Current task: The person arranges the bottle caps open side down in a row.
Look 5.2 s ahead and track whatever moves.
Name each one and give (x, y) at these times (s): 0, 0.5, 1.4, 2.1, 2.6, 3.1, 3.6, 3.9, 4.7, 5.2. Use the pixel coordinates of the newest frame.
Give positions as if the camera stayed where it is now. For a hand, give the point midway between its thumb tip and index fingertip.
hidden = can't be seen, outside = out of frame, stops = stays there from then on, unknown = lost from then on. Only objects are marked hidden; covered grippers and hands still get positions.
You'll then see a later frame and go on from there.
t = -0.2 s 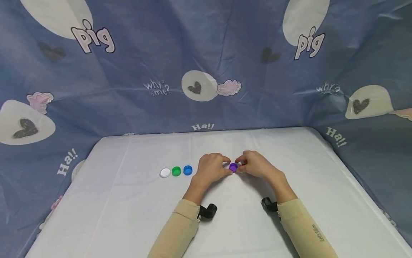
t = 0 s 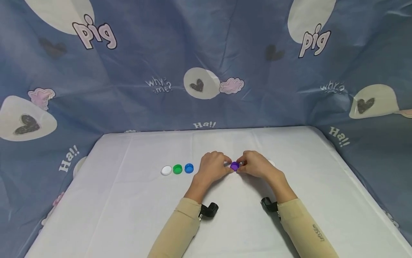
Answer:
purple bottle cap: (234, 166) (234, 163) (235, 161) (234, 156) (235, 158) (235, 160) (236, 159) (236, 158) (227, 181) (228, 181)
left hand: (228, 166) (229, 164) (230, 161) (228, 158) (229, 159) (230, 160) (231, 158) (231, 158) (226, 164) (224, 180)
right hand: (232, 168) (231, 164) (232, 163) (232, 159) (233, 160) (234, 161) (235, 159) (235, 159) (235, 161) (233, 168)

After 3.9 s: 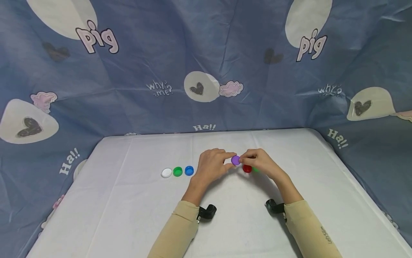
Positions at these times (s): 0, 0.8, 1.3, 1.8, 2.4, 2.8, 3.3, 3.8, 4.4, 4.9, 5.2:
purple bottle cap: (236, 161) (227, 184) (228, 183) (231, 175) (234, 170) stops
left hand: (231, 160) (226, 166) (224, 182) (227, 176) (229, 170) (227, 169) (214, 169) (212, 171) (212, 165) stops
right hand: (235, 161) (235, 163) (233, 170) (230, 177) (232, 171) (232, 169) (222, 169) (217, 171) (215, 165) stops

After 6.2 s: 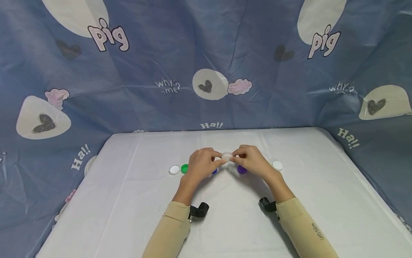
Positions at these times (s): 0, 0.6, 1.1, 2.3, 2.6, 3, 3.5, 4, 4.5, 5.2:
white bottle cap: (227, 157) (229, 155) (228, 156) (226, 158) (226, 160) (226, 163) (228, 165) (228, 168) stops
left hand: (220, 160) (223, 155) (223, 157) (220, 160) (220, 162) (221, 164) (222, 167) (223, 169) (222, 168) (207, 168)
right hand: (226, 159) (229, 158) (228, 160) (224, 160) (224, 162) (225, 163) (225, 167) (226, 169) (226, 167) (213, 165)

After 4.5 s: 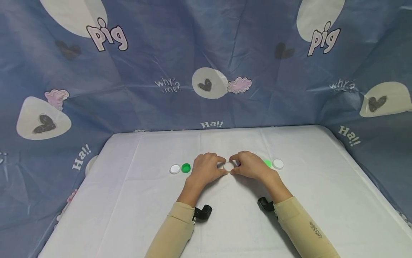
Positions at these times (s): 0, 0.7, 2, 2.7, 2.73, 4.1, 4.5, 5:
dark blue bottle cap: (214, 170) (214, 170) (214, 163) (212, 162) stops
left hand: (222, 167) (208, 167) (209, 164) (208, 161) (207, 161) (209, 158) (208, 161) (208, 162)
right hand: (226, 166) (214, 164) (210, 164) stops

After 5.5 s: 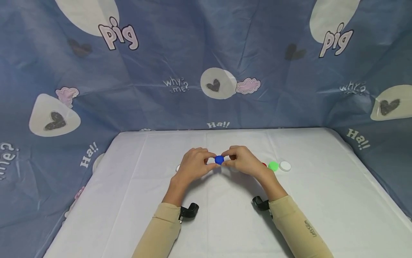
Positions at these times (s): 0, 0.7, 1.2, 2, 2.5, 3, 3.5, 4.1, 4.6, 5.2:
dark blue bottle cap: (220, 160) (220, 162) (221, 165) (222, 168) stops
left hand: (214, 162) (214, 164) (216, 167) (217, 169) (215, 168) (206, 166) (198, 167) (199, 169) (200, 167) (201, 165)
right hand: (217, 161) (217, 163) (220, 167) (221, 169) (220, 169) (215, 167) (208, 167) (203, 170) (203, 165) (202, 164)

